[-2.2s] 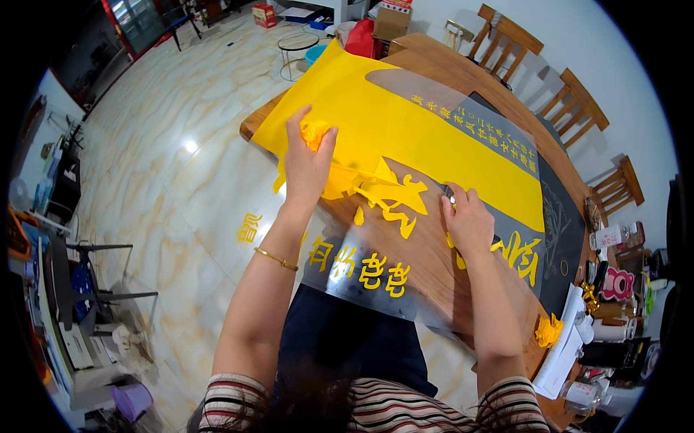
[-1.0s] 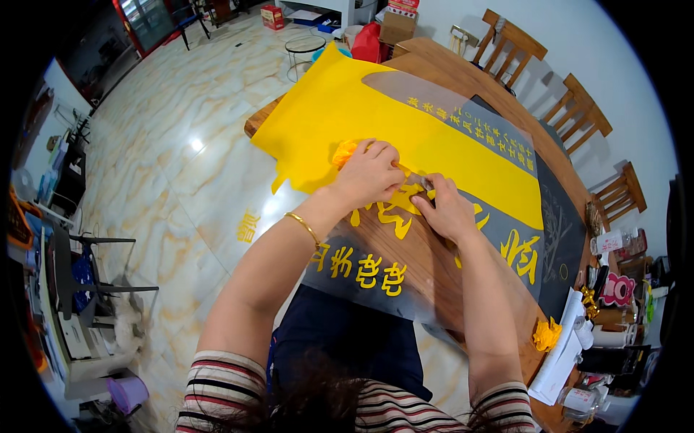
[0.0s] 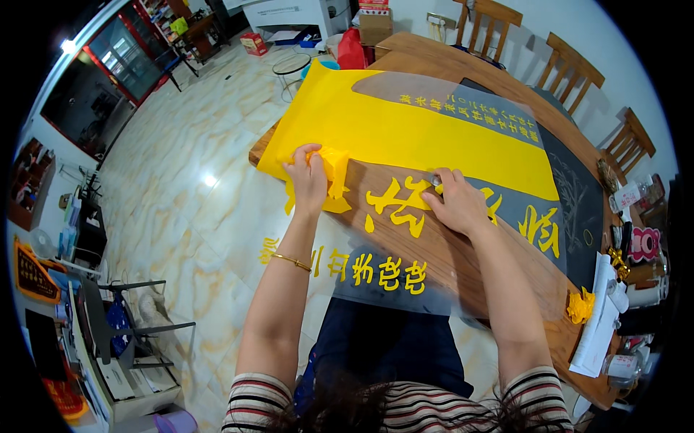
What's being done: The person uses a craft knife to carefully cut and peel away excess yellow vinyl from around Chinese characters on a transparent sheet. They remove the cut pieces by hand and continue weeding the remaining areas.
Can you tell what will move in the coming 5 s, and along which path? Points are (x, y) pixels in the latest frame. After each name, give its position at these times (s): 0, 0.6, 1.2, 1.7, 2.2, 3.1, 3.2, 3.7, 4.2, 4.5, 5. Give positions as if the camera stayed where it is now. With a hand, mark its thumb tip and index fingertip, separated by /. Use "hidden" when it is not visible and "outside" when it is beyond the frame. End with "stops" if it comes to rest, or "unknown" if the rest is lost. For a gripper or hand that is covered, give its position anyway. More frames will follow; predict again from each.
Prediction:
transparent sheet with yellow vinyl lettering: (403, 170) (402, 171) (400, 170) (400, 170) (400, 170) (400, 170) (400, 170) (397, 172) (413, 158) (440, 156) (438, 157)
yellow and black craft knife: (438, 184) (438, 215) (436, 213) (432, 211) (445, 191) (433, 220) (423, 227) (456, 217) (475, 163) (443, 174) (441, 176)
crumpled wad of yellow vinyl: (323, 166) (330, 160) (331, 159) (333, 159) (334, 161) (338, 161) (338, 161) (336, 160) (347, 159) (396, 158) (329, 164)
left hand: (319, 159)/(313, 147) (336, 172)/(324, 148) (335, 172)/(331, 149) (337, 175)/(334, 152) (338, 176)/(330, 151) (355, 168)/(351, 161) (354, 169)/(351, 161) (348, 169)/(345, 161) (364, 164)/(356, 156) (409, 164)/(401, 156) (307, 158)/(321, 147)
right hand: (428, 194)/(437, 173) (441, 226)/(435, 206) (441, 223)/(435, 206) (437, 221)/(430, 202) (442, 195)/(433, 179) (432, 229)/(425, 209) (424, 237)/(420, 219) (450, 227)/(457, 205) (470, 171)/(480, 150) (436, 179)/(447, 165) (437, 181)/(448, 171)

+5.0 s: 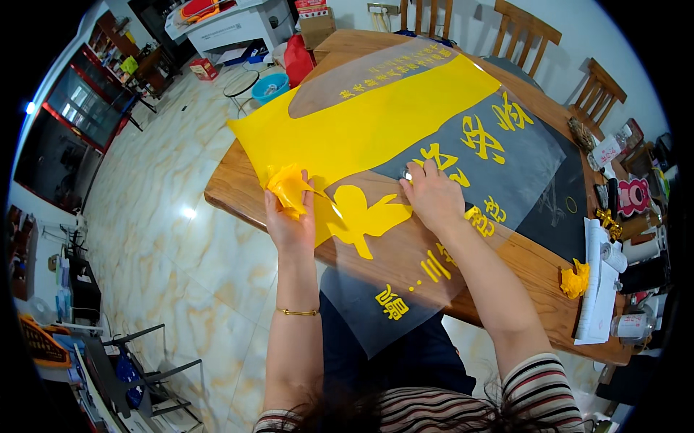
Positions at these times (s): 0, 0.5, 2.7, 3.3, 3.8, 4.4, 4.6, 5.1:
yellow and black craft knife: (408, 176) (407, 174) (401, 223) (336, 232) (407, 228) (405, 221) (403, 221) (400, 212)
crumpled wad of yellow vinyl: (288, 189) (277, 211) (326, 223) (324, 224) (316, 216) (323, 222) stops
left hand: (264, 188)/(277, 172) (284, 194)/(278, 190) (312, 202)/(316, 195) (313, 203)/(316, 199) (324, 212)/(317, 201) (313, 214)/(326, 214) (314, 216)/(326, 217) (319, 216)/(330, 216)
right hand: (404, 183)/(414, 169) (404, 182)/(415, 168) (393, 228)/(382, 211) (329, 236)/(326, 218) (410, 239)/(405, 220) (408, 233)/(405, 214) (406, 232)/(404, 214) (403, 223)/(396, 206)

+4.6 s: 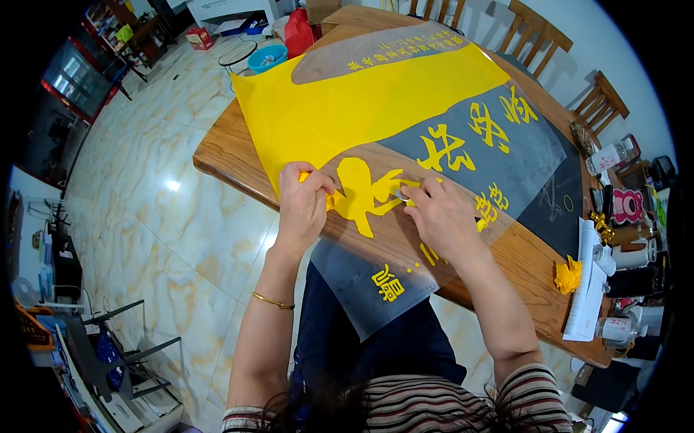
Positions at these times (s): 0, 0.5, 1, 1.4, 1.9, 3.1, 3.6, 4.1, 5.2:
yellow and black craft knife: (407, 199) (405, 190) (362, 191) (361, 213) (391, 208) (373, 212) (371, 212) (371, 212) (380, 147)
crumpled wad of yellow vinyl: (323, 195) (322, 191) (326, 193) (319, 186) (311, 191) (323, 178) (321, 178) (322, 178) (327, 185)
left hand: (314, 187)/(326, 189) (318, 187)/(331, 188) (316, 181)/(328, 174) (334, 186)/(333, 183) (329, 193)/(322, 190) (336, 200)/(341, 189) (336, 200)/(339, 189) (336, 199)/(339, 190) (337, 192)/(331, 147)
right hand: (409, 212)/(409, 193) (408, 202)/(401, 184) (365, 202)/(353, 179) (368, 223)/(360, 198) (389, 221)/(389, 202) (377, 221)/(373, 203) (376, 222)/(372, 203) (375, 222)/(374, 203) (374, 152)/(366, 137)

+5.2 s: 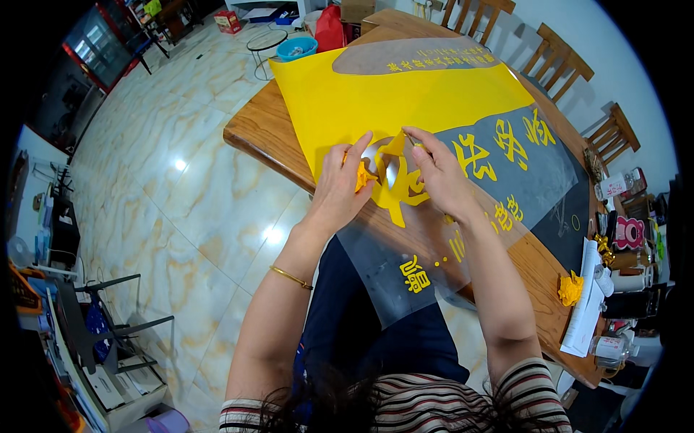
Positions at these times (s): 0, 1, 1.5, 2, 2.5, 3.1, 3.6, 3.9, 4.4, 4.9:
yellow and black craft knife: (416, 146) (398, 175) (414, 219) (411, 213) (377, 186) (411, 224) (412, 227) (412, 226) (409, 226) (403, 194)
crumpled wad of yellow vinyl: (360, 175) (362, 178) (350, 168) (346, 163) (358, 169) (356, 172) (355, 173) (354, 172) stops
left hand: (368, 184)/(370, 139) (354, 171)/(364, 161) (366, 177)/(365, 176) (363, 169)/(366, 171) (355, 169)/(363, 152) (367, 182)/(368, 172) (364, 182)/(368, 172) unknown
right hand: (412, 149)/(402, 135) (395, 179)/(380, 164) (417, 230)/(413, 211) (415, 219)/(406, 198) (380, 194)/(371, 174) (413, 233)/(408, 214) (413, 235)/(408, 216) (411, 236)/(407, 216) (409, 234)/(406, 213) (401, 201)/(392, 183)

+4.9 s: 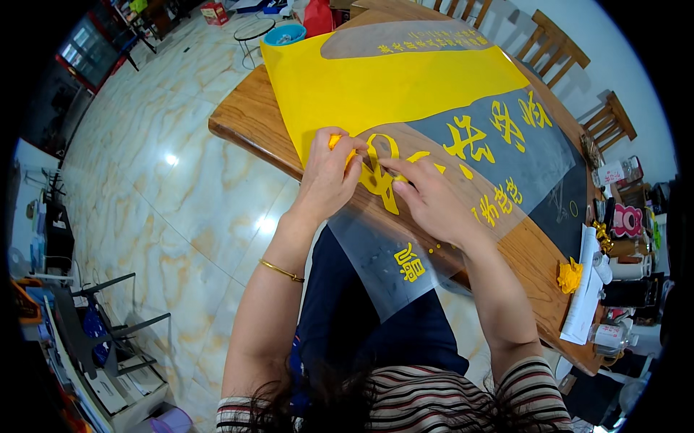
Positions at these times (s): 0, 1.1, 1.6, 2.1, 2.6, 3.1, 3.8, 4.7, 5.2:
transparent sheet with yellow vinyl lettering: (419, 120) (424, 122) (421, 121) (417, 123) (422, 123) (431, 121) (455, 123) (432, 131) (388, 148)
yellow and black craft knife: (398, 178) (385, 175) (385, 177) (380, 178) (380, 173) (372, 174) (452, 226) (574, 293) (538, 244)
crumpled wad of yellow vinyl: (344, 152) (338, 149) (340, 140) (243, 174) (293, 178) (349, 187) (455, 219) (569, 275) (588, 274)
left hand: (356, 161)/(361, 151) (332, 172)/(348, 154) (342, 163)/(348, 158) (225, 150)/(230, 153) (301, 181)/(294, 136) (338, 185)/(347, 165) (394, 179)/(397, 167) (432, 273)/(453, 246) (224, 254)/(245, 234)
right hand: (396, 185)/(386, 166) (378, 192)/(385, 156) (376, 193)/(385, 155) (375, 193)/(384, 155) (374, 191)/(379, 150) (369, 192)/(372, 155) (418, 238)/(426, 187) (571, 286)/(580, 286) (533, 241)/(539, 228)

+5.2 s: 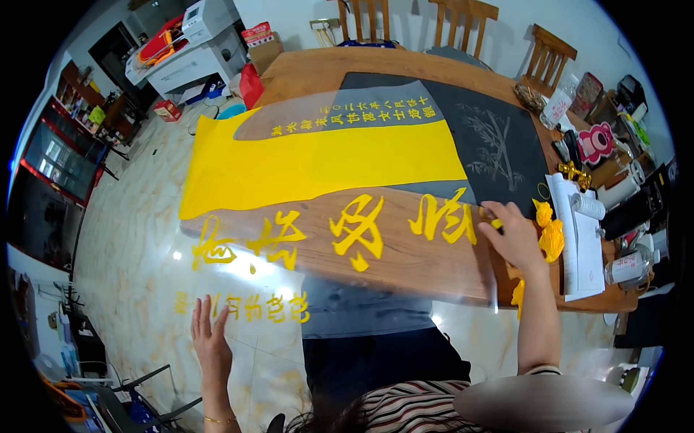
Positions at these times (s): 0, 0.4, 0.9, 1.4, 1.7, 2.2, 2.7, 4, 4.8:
transparent sheet with yellow vinyl lettering: (320, 200) (322, 197) (328, 197) (333, 226) (335, 240) (337, 240) (337, 239) (337, 220) (336, 222)
yellow and black craft knife: (493, 222) (494, 162) (506, 140) (482, 258) (472, 274) (467, 271) (492, 251) (520, 258) (520, 258)
left hand: (217, 328)/(227, 309) (201, 315)/(212, 298) (315, 235)/(323, 208) (425, 266)/(421, 231) (432, 277)/(437, 244) (441, 273)/(443, 245) (454, 252)/(448, 250) (421, 184)/(414, 176) (401, 181)/(405, 169)
right hand: (485, 223)/(489, 206) (490, 164)/(495, 159) (488, 140)/(504, 126) (474, 269)/(479, 249) (468, 286)/(471, 265) (464, 280)/(463, 254) (485, 262)/(489, 242) (452, 203)/(459, 203) (455, 178)/(453, 179)

